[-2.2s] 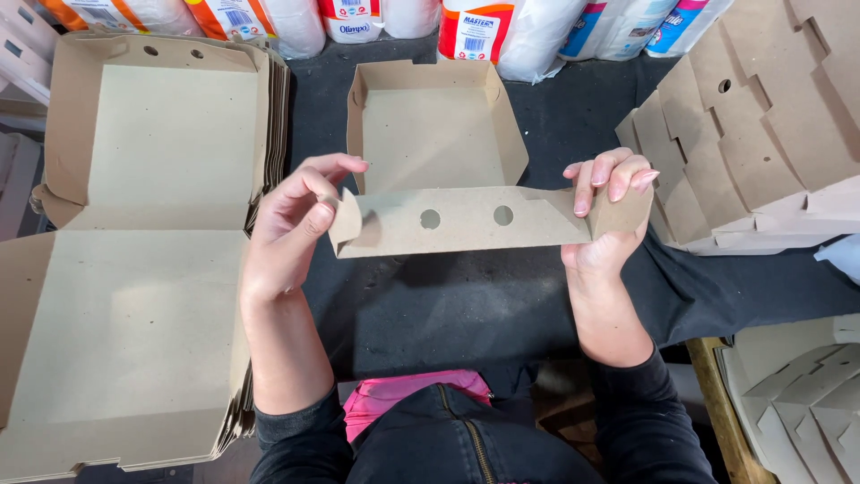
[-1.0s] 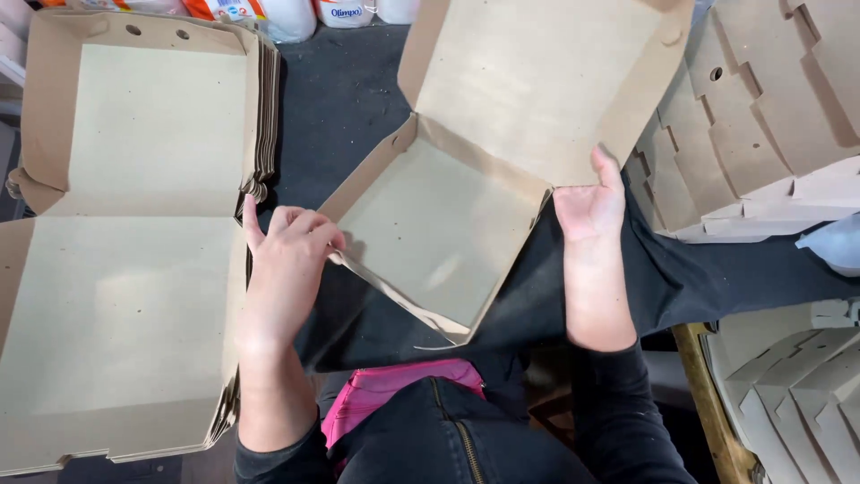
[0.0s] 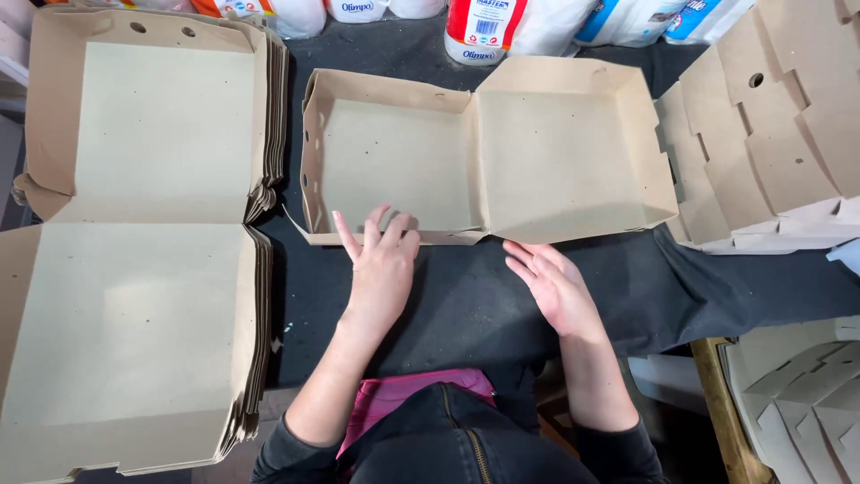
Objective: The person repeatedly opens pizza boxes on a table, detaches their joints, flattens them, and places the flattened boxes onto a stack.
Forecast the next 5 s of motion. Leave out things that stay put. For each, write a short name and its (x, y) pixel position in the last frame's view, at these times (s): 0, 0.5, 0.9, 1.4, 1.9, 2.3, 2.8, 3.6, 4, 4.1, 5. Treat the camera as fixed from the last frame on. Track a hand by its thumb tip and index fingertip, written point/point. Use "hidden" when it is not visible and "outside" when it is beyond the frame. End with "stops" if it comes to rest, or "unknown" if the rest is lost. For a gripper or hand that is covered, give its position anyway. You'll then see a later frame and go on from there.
brown cardboard pizza box: (481, 161) (467, 156) (466, 148) (467, 149) (468, 148) (471, 155) (431, 164) (441, 162) (441, 162) (442, 162) (442, 170)
left hand: (410, 246)/(409, 251) (426, 240)/(438, 236) (424, 241)/(440, 230) (429, 251)/(439, 226) (431, 254)/(442, 223) (418, 242)/(441, 223) (376, 254)/(399, 243) (498, 266)/(500, 238) (497, 267)/(499, 239) (497, 267)/(499, 239) (517, 263)/(503, 245)
right hand: (537, 259)/(518, 244) (474, 247)/(458, 243) (467, 241)/(462, 229) (467, 241)/(454, 234) (478, 237)/(462, 235) (478, 249)/(470, 234) (520, 242)/(518, 233) (622, 214)/(600, 226) (596, 227)/(581, 236) (599, 228)/(581, 239) (646, 221)/(637, 235)

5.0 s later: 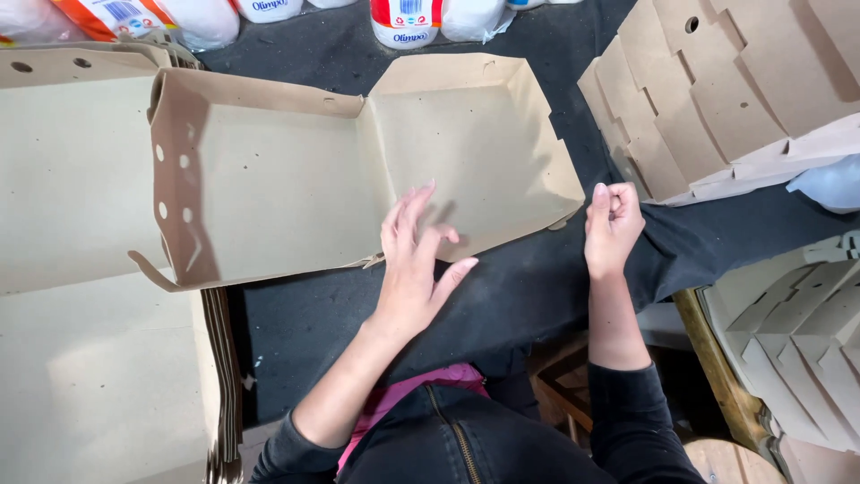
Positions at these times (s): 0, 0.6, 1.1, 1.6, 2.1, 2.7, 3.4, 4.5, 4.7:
brown cardboard pizza box: (376, 172) (377, 175) (383, 157) (369, 133) (348, 99) (353, 149) (355, 153) (364, 155) (359, 162)
left hand: (471, 257)/(455, 241) (435, 64)/(431, 60) outside/(430, 31) unknown
right hand: (603, 185)/(597, 201) (605, 189)/(595, 220) (622, 187)/(607, 223) (605, 204)/(585, 233) (404, 294)/(414, 229) (484, 217)/(492, 214) (482, 216)/(496, 213) (483, 216)/(499, 214) (501, 208)/(516, 207)

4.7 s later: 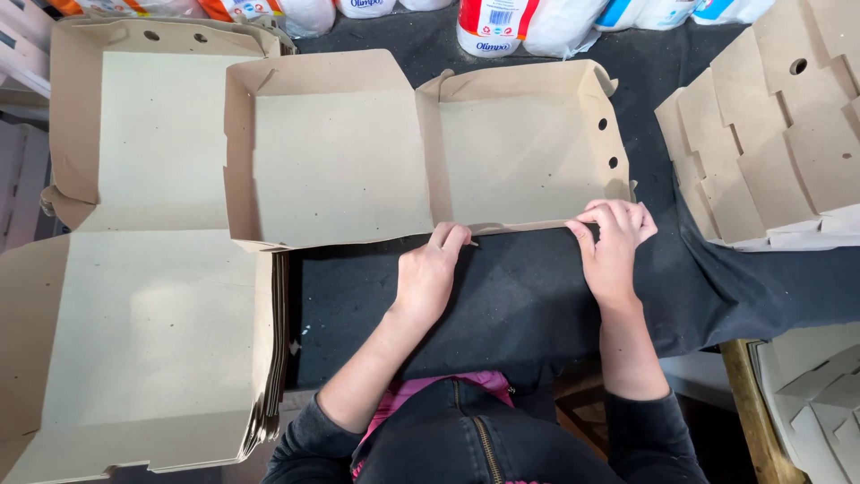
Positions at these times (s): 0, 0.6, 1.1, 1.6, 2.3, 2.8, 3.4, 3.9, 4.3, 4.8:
brown cardboard pizza box: (430, 159) (406, 169) (409, 168) (408, 165) (414, 162) (409, 163) (416, 171) (420, 160) (422, 159) (413, 170)
left hand: (450, 253)/(460, 250) (249, 335)/(248, 319) (238, 237)/(228, 229) (237, 232)/(236, 226) (229, 236)/(228, 236) (172, 229)/(207, 213) (208, 206)/(203, 172) (203, 219)/(202, 186) (201, 194)/(205, 153) (192, 225)/(189, 181)
right hand: (563, 222)/(578, 223) (497, 223)/(490, 215) (353, 236)/(357, 236) (362, 229)/(364, 229) (360, 226)/(365, 229) (366, 228)/(371, 232) (366, 317)/(348, 262) (487, 241)/(495, 195) (536, 257)/(547, 228) (552, 239)/(544, 240)

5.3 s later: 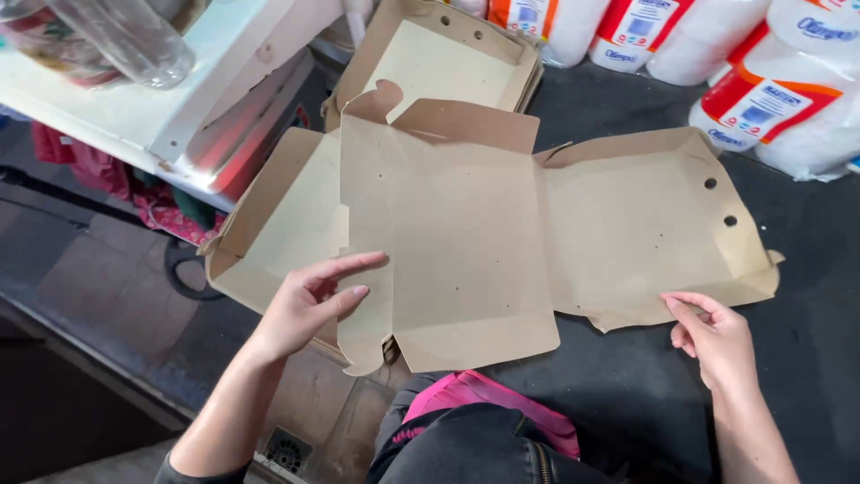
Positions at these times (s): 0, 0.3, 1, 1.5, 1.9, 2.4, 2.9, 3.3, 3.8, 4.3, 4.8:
brown cardboard pizza box: (548, 235) (494, 203) (368, 167) (386, 164) (378, 165) (381, 170) (377, 167) (379, 169) (393, 177) stops
left hand: (364, 293)/(379, 260) (301, 344)/(295, 302) (274, 376)/(277, 348) (308, 344)/(300, 319) (293, 333)/(275, 318) (255, 317)/(239, 305) (197, 286)/(181, 267) (200, 284)/(193, 260) (212, 443)/(227, 359) (639, 382)/(651, 401) (678, 407)/(695, 391)
right hand: (672, 301)/(664, 298) (674, 223)/(670, 213) (492, 148)/(485, 135) (407, 210)/(405, 191) (381, 269)/(384, 217) (388, 282)/(386, 223) (358, 275)/(354, 211) (360, 273)/(369, 215) (417, 294)/(408, 258) (768, 386)/(766, 369) outside

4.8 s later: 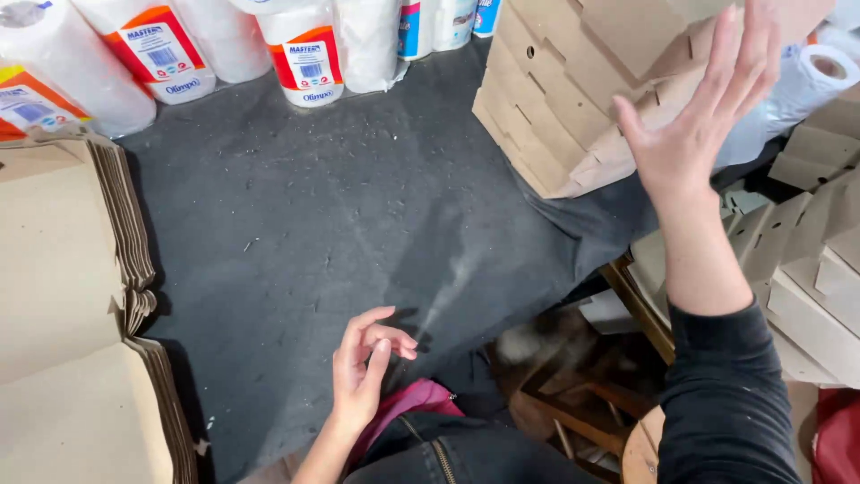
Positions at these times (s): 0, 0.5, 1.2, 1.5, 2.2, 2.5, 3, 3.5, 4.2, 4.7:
brown cardboard pizza box: (699, 20) (688, 17) (313, 170) (315, 244) (313, 241) (300, 233) (292, 248) (296, 244) stops
left hand: (387, 341)/(393, 315) (372, 353)/(376, 323) (342, 329)/(334, 307) (335, 291)/(336, 266) (329, 275)/(322, 242) (310, 302)/(299, 277) (217, 331)/(172, 273) (217, 307)/(179, 257) (222, 303)/(194, 262) (225, 303)/(193, 262)
right hand: (615, 89)/(724, 22) (631, 49)/outside (415, 205)/(438, 118) (414, 236)/(402, 162) (461, 244)/(408, 175) (404, 210)/(383, 166) (425, 218)/(414, 201) (414, 200)/(419, 215) (416, 194)/(422, 211) (412, 194)/(425, 220)

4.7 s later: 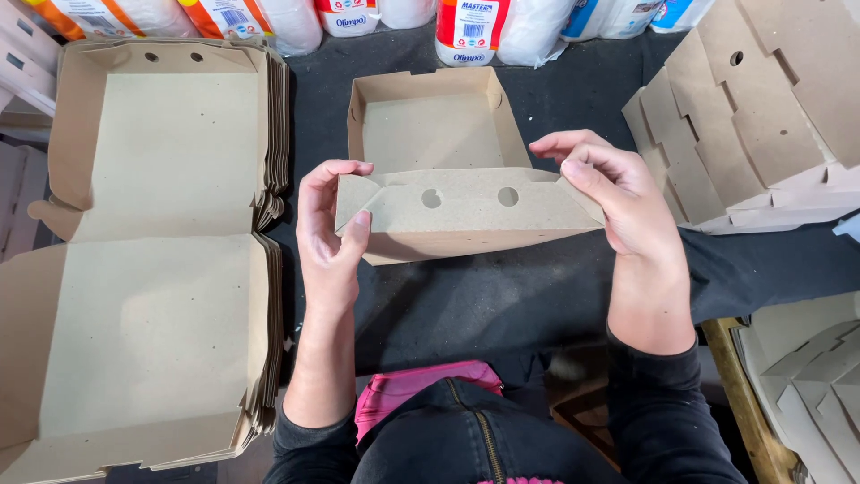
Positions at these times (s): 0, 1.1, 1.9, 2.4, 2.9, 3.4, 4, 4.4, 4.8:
brown cardboard pizza box: (450, 175) (447, 181) (448, 195) (446, 223) (443, 167) (455, 151) (467, 158) (464, 153) (463, 152)
left hand: (369, 211)/(350, 167) (346, 209)/(347, 205) (368, 235)/(362, 256) (400, 393)/(409, 353) (281, 327)/(298, 329) (324, 204)/(335, 184) (419, 249)/(417, 244) (420, 224)/(417, 230) (418, 223)/(418, 228)
right hand: (567, 163)/(568, 194) (654, 154)/(615, 180) (640, 160)/(596, 176) (520, 141)/(534, 163) (591, 151)/(581, 143) (547, 235)/(566, 263) (503, 265)/(487, 258) (455, 246)/(449, 228) (462, 235)/(456, 224)

